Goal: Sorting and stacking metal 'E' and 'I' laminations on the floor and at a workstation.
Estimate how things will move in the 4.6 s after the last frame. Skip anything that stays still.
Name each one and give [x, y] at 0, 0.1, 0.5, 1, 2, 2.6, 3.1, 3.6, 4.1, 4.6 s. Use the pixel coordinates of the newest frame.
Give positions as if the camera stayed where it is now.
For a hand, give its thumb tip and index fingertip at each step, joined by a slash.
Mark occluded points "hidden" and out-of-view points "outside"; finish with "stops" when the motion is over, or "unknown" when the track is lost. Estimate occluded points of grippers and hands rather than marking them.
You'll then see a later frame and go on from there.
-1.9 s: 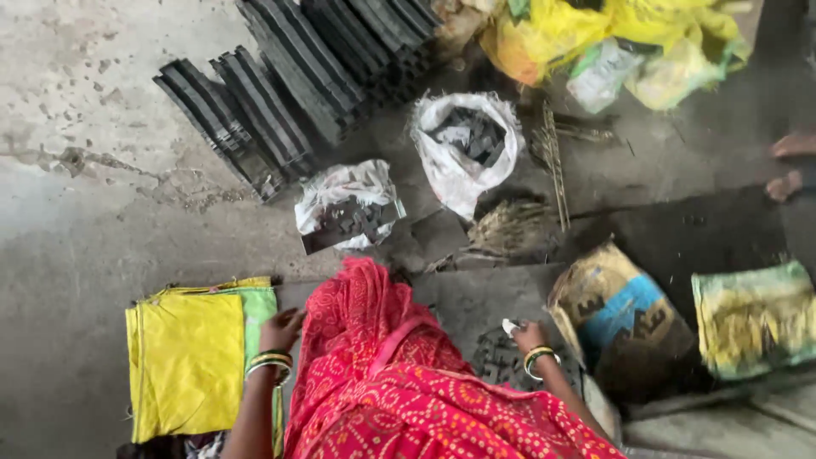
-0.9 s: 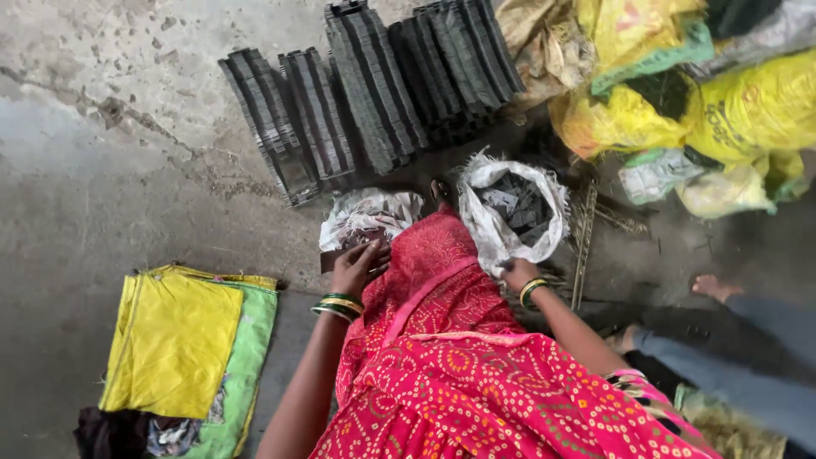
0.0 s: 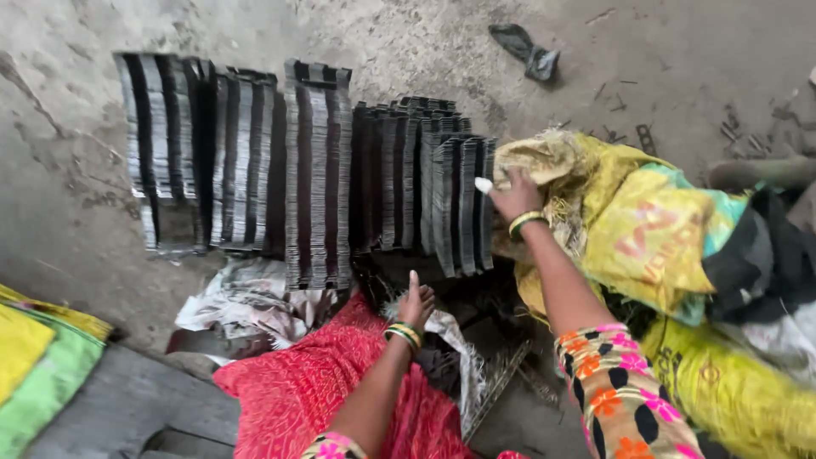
stack of dark metal E laminations: [464, 204] [464, 204] [456, 199] [437, 214] [386, 303] outside outside outside outside outside
left hand: [412, 276]/[431, 289] [414, 266]/[435, 277] [419, 252]/[442, 245] [369, 233]/[387, 239] [309, 344]/[301, 338] outside outside outside outside outside
right hand: [488, 192]/[505, 172] [471, 166]/[496, 138] [443, 155]/[467, 128] [462, 157]/[487, 146] unknown

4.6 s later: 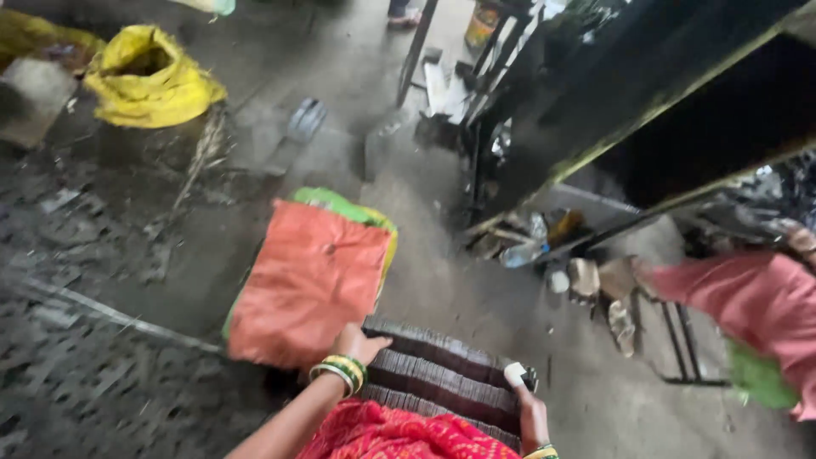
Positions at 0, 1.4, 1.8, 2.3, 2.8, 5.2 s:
stack of dark metal E laminations: [441, 384] [460, 46] outside outside outside outside
left hand: [388, 341]/[369, 338] outside outside outside outside outside
right hand: [518, 379]/[512, 375] outside/[507, 13] outside outside outside outside/[445, 10]

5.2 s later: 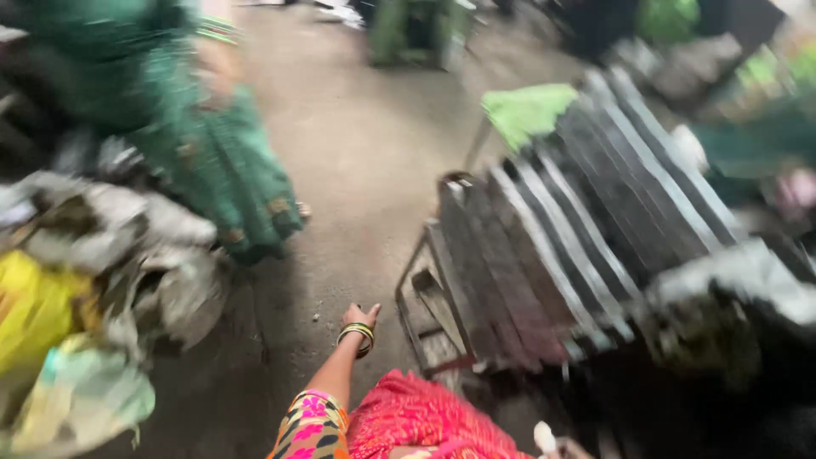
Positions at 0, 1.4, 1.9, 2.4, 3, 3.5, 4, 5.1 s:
left hand: [379, 306]/[354, 306] outside unknown
right hand: [543, 440]/[545, 444] outside outside outside outside outside unknown

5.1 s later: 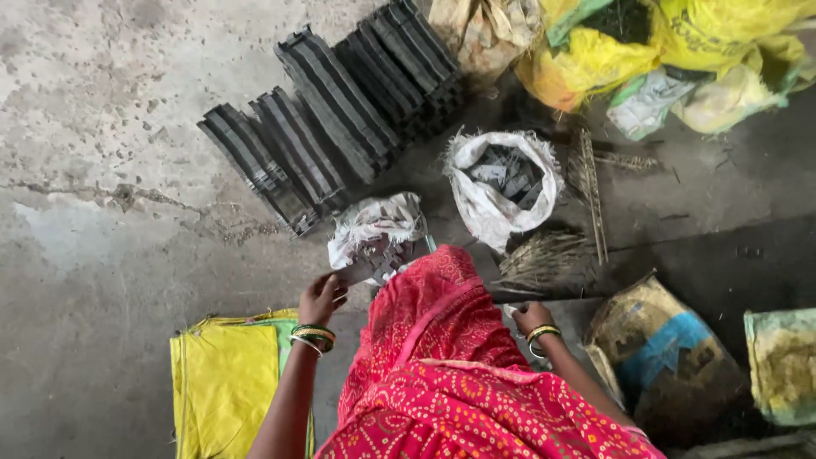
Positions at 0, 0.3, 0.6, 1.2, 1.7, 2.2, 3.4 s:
stack of dark metal E laminations: [414, 46] [414, 46] [414, 46] [414, 46] [414, 46] [419, 60] [420, 67]
left hand: [335, 279]/[340, 275] [391, 208]/[398, 209] [441, 154]/[447, 157] [456, 79]/[454, 98] [437, 69]/[435, 81] [435, 71]/[440, 79] [428, 76]/[429, 92]
right hand: [512, 311]/[521, 319] [507, 251]/[514, 254] [508, 161]/[514, 160] [428, 15]/outside [388, 28]/[386, 2] [389, 36]/[387, 3] [383, 28]/[391, 8]

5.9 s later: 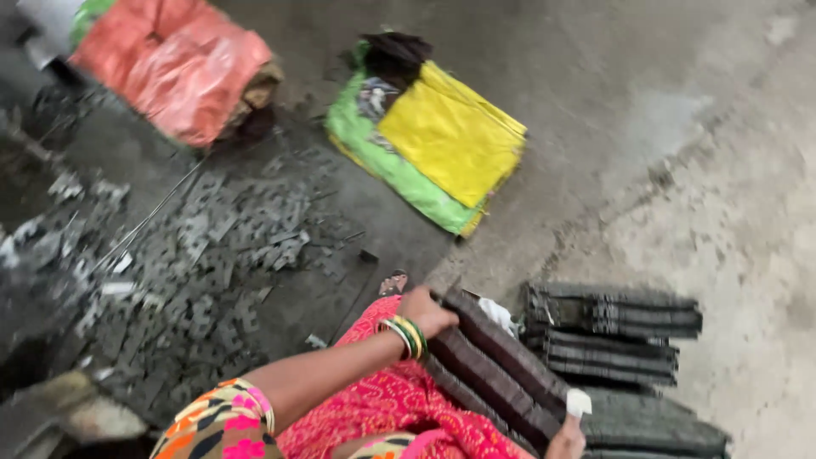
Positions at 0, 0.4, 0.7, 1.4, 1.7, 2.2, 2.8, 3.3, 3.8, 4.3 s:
stack of dark metal E laminations: [495, 372] [441, 255] [427, 191] [269, 46] outside outside outside outside outside outside
left hand: [456, 320]/[438, 304] [358, 209]/[334, 210] [337, 170]/[322, 185] [189, 57]/[191, 76] outside outside outside outside outside outside
right hand: [574, 420]/[564, 429] [551, 241]/[549, 274] [532, 152]/[543, 184] outside outside outside outside outside outside outside

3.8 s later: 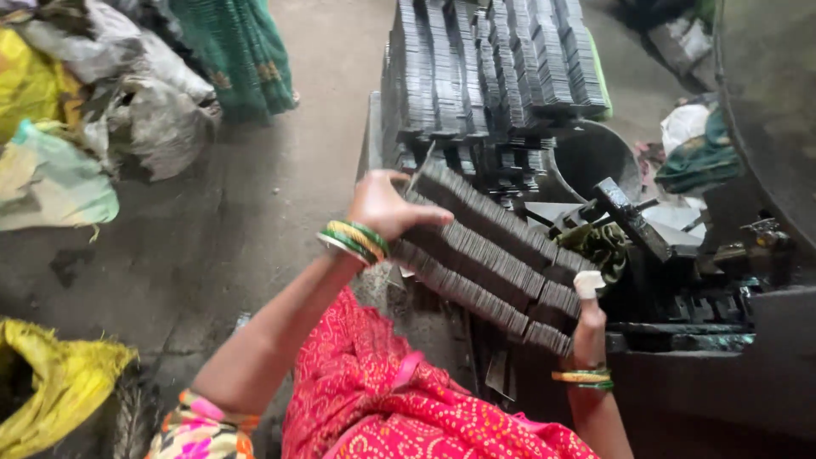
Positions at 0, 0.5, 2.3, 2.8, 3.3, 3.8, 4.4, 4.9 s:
stack of dark metal E laminations: [491, 255] [461, 144] [389, 21] [409, 55] [425, 97] [428, 75] [434, 68] [436, 71]
left hand: [446, 218]/[413, 189] [415, 58]/[401, 31] outside [386, 41]/[388, 53] [336, 28]/[345, 32] [370, 79]/[370, 76] [404, 84]/[388, 79] [406, 97]/[395, 98]
right hand: [590, 286]/[568, 279] [546, 210]/[533, 209] unknown

